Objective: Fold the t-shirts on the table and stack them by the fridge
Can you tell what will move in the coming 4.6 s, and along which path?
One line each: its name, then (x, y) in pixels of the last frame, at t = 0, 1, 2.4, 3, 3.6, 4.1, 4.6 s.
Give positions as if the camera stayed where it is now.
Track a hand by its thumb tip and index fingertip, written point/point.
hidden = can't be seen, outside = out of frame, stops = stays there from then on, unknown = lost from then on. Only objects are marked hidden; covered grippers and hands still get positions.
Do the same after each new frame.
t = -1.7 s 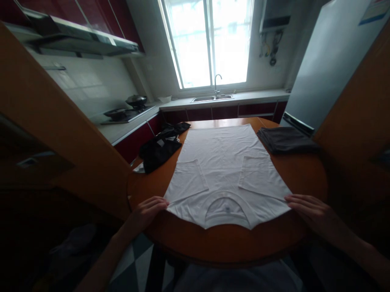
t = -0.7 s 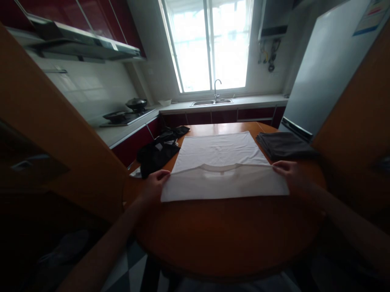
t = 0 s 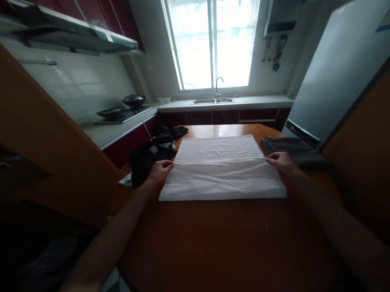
left hand: (175, 165)/(174, 165) (215, 172)/(214, 165) (211, 171)/(210, 163) (194, 174)/(193, 165) (200, 177)/(199, 167) (211, 188)/(211, 175) (216, 197)/(219, 180)

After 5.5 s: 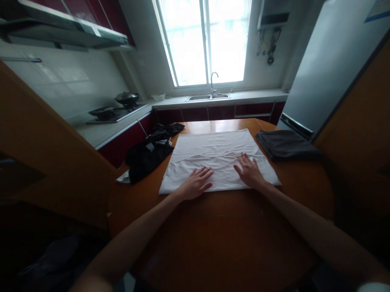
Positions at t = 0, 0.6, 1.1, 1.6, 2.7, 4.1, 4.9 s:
left hand: (211, 183)/(214, 171) (189, 168)/(188, 162) (189, 168)/(187, 162) unknown
right hand: (235, 165)/(236, 156) (244, 164)/(246, 157) stops

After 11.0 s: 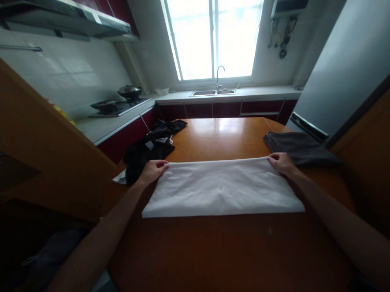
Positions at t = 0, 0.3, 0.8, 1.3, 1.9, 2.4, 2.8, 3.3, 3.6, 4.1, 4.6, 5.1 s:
left hand: (172, 165)/(170, 163) (171, 162)/(169, 160) (185, 167)/(185, 158) (217, 177)/(217, 165) (222, 176)/(221, 165) (219, 170)/(215, 161) (218, 170)/(215, 161) (220, 177)/(218, 166) (198, 176)/(197, 165) (189, 171)/(185, 161) (193, 171)/(191, 162) (175, 168)/(170, 159)
right hand: (268, 158)/(266, 159) (268, 155)/(266, 156) (251, 163)/(251, 155) (228, 175)/(229, 163) (244, 165)/(248, 157) (239, 166)/(240, 159) (238, 166)/(238, 158) (231, 173)/(231, 163) (230, 173)/(231, 162) (230, 173)/(231, 161) (241, 167)/(244, 157) (255, 161)/(258, 154)

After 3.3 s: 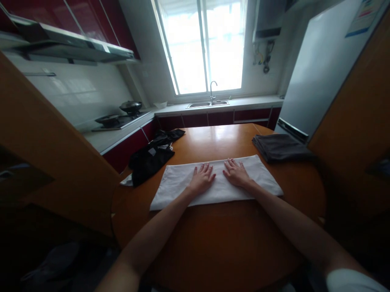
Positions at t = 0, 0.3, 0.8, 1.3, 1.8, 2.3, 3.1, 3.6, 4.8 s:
white t-shirt: (215, 182) (215, 182) (215, 182) (215, 182) (215, 182) (210, 184) (214, 183) (216, 180) (238, 178)
left hand: (215, 174)/(213, 166) (196, 175)/(195, 166) (188, 172)/(184, 164) (191, 172)/(189, 165) (175, 170)/(171, 164) (167, 176)/(163, 177) (171, 181)/(165, 180) (183, 170)/(181, 160) (212, 185)/(218, 179)
right hand: (224, 171)/(225, 163) (223, 171)/(224, 162) (223, 170)/(224, 161) (233, 165)/(236, 157) (244, 160)/(247, 154) (234, 163)/(234, 158) (225, 164)/(222, 167) (203, 180)/(200, 178) (245, 164)/(240, 161)

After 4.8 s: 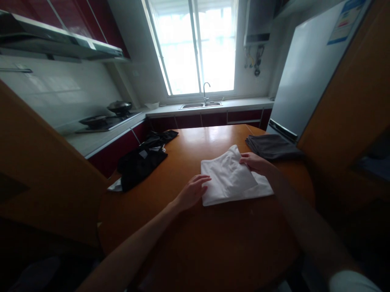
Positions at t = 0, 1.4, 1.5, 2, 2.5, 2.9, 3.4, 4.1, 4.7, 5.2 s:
white t-shirt: (232, 178) (240, 175) stops
left hand: (207, 187)/(213, 180) (214, 200)/(223, 192) (214, 201)/(224, 192) (214, 200)/(224, 192) (214, 188)/(221, 179) (234, 170)/(232, 161) (223, 164)/(220, 158) (231, 196)/(238, 186) (214, 202)/(223, 200) (221, 199)/(229, 192)
right hand: (239, 164)/(234, 161) (250, 162)/(251, 159) (250, 160)/(251, 157) (250, 159)/(251, 155) (241, 158)/(242, 152) (236, 162)/(239, 155) (241, 160)/(244, 153) (241, 160)/(244, 153) unknown

